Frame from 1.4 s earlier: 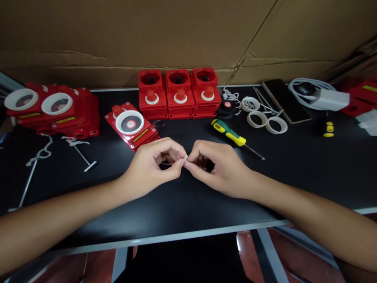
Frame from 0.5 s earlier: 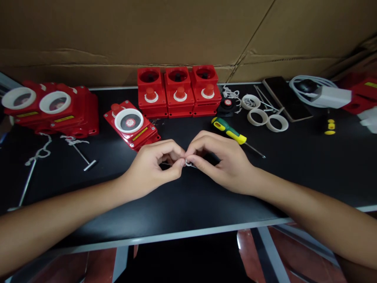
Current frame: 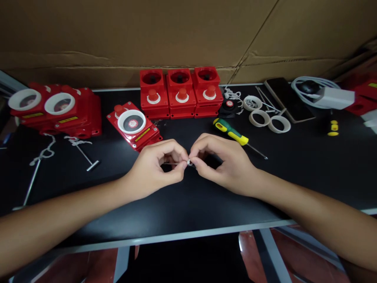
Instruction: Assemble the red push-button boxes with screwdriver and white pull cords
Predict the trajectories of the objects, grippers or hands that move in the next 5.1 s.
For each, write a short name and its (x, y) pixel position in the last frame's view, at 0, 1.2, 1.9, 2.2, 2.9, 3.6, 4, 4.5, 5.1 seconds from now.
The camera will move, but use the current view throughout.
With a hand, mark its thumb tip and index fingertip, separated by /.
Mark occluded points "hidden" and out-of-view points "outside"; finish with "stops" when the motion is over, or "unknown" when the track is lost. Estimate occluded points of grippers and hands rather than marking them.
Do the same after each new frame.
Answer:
white pull cord: (189, 162) (186, 165) (189, 164) (191, 164) (180, 164) (189, 169) (191, 167) (187, 168) (184, 170)
small metal T-shaped hammer: hidden (216, 193) hidden hidden hidden (222, 200) (222, 198) (218, 197) (220, 202)
left hand: (186, 168)/(186, 166) (184, 170)/(178, 171) (190, 170)/(179, 170) (192, 167)/(184, 172) (191, 167)/(190, 170) (183, 167)/(186, 171) (185, 165)/(186, 171) (181, 166)/(181, 172) (178, 170)/(173, 175)
right hand: (189, 160)/(191, 163) (191, 166)/(193, 172) (192, 164)/(192, 169) (196, 161)/(195, 168) (200, 163)/(197, 170) (197, 164)/(193, 172) (199, 161)/(195, 169) (193, 161)/(189, 169) (187, 164)/(188, 174)

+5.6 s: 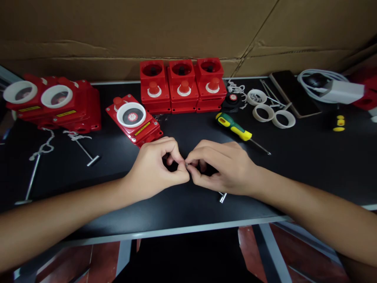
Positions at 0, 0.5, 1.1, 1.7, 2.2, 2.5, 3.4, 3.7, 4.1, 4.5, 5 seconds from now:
white pull cord: (186, 164) (187, 168) (187, 164) (188, 167) (187, 169) (188, 167) (190, 165) (191, 165) (192, 161) (192, 160) (191, 156)
small metal T-shaped hammer: (221, 195) (222, 196) (222, 196) (222, 198) (221, 199) (209, 186) (215, 190) (216, 191) (211, 185) (207, 183) (207, 183)
left hand: (180, 166)/(175, 171) (181, 168)/(177, 173) (180, 166)/(177, 172) (180, 168)/(177, 174) (178, 168)/(174, 172) (179, 165)/(175, 170) (179, 165)/(176, 170) (179, 166)/(178, 171) (185, 161)/(184, 165) (184, 160)/(184, 166) (188, 157)/(186, 163)
right hand: (192, 161)/(188, 165) (193, 160)/(193, 170) (194, 163)/(191, 168) (192, 162)/(195, 172) (198, 163)/(196, 172) (201, 161)/(198, 163) (202, 160)/(199, 169) (202, 163)/(199, 168) (202, 161)/(201, 165) (205, 168)/(205, 170) (192, 158)/(194, 167)

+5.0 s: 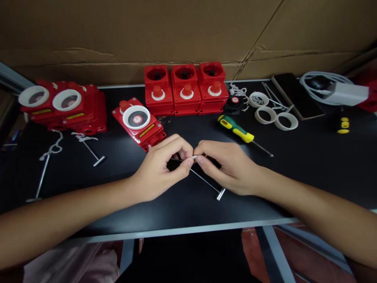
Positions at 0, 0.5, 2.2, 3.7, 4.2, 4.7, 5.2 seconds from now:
red push-button box with white ring: (138, 123) (138, 123) (138, 123) (140, 127) (150, 142) (150, 138) (148, 138)
white pull cord: (194, 157) (200, 150) (193, 158) (181, 187) stops
small metal T-shaped hammer: (209, 184) (209, 184) (288, 69) hidden hidden hidden hidden
green and yellow screwdriver: (242, 133) (242, 133) (242, 133) (275, 119) (251, 139) (275, 114) (267, 137)
left hand: (191, 158)/(189, 164) (191, 163)/(196, 168) (192, 161)/(192, 173) (126, 133)/(145, 115) (157, 159)/(155, 126) (156, 159)/(147, 115) (158, 162)/(148, 120)
right hand: (195, 159)/(196, 168) (219, 126)/(215, 146) (283, 77)/(282, 76) (242, 81)/(243, 93) (219, 103)/(227, 120) (269, 85)/(256, 106) (244, 126)/(247, 131)

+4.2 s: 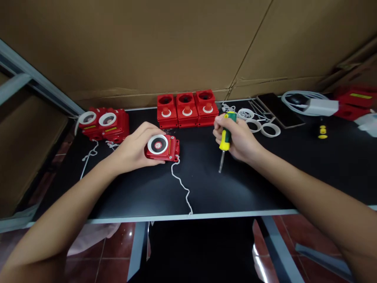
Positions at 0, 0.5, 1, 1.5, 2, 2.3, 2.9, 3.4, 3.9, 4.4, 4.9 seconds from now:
green and yellow screwdriver: (226, 138) (228, 121) (222, 132) (221, 131) (220, 134) (221, 134) (220, 131) (220, 133) (219, 134) (221, 134) (217, 129)
left hand: (166, 161)/(165, 135) (165, 161)/(159, 127) (166, 162)/(161, 130) (167, 164)/(162, 131) (164, 162)/(160, 130) (164, 162)/(160, 131) (168, 165)/(162, 132) stops
right hand: (208, 117)/(219, 129) (231, 106)/(235, 119) (220, 129)/(227, 134) (222, 124)/(227, 135) (221, 126)/(225, 137) (221, 126)/(225, 137) (223, 123)/(226, 135) (223, 125)/(225, 135) (224, 128)/(225, 137) (220, 136)/(226, 131) (216, 137)/(231, 121)

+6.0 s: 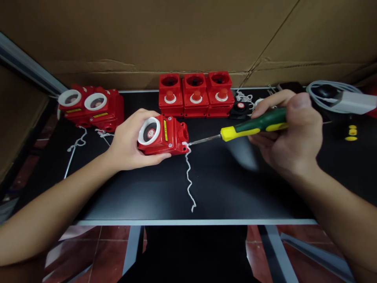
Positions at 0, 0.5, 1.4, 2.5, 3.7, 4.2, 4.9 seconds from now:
right hand: (293, 89)/(259, 119) (262, 111)/(258, 106) (251, 119)/(249, 112) (260, 119)/(253, 107) (263, 102)/(241, 122) (240, 126)/(245, 113) (242, 115)/(242, 108)

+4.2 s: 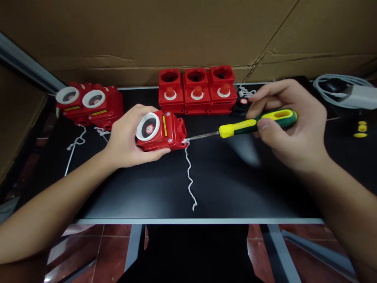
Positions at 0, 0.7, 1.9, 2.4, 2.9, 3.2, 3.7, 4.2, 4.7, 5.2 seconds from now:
right hand: (243, 122)/(249, 108) (245, 111)/(246, 104) (242, 135)/(248, 114) (239, 119)/(244, 115) (269, 88)/(241, 116) (243, 121)/(245, 107) (250, 100)/(242, 116) (257, 117)/(236, 123) (231, 125)/(238, 121) (254, 111)/(233, 123)

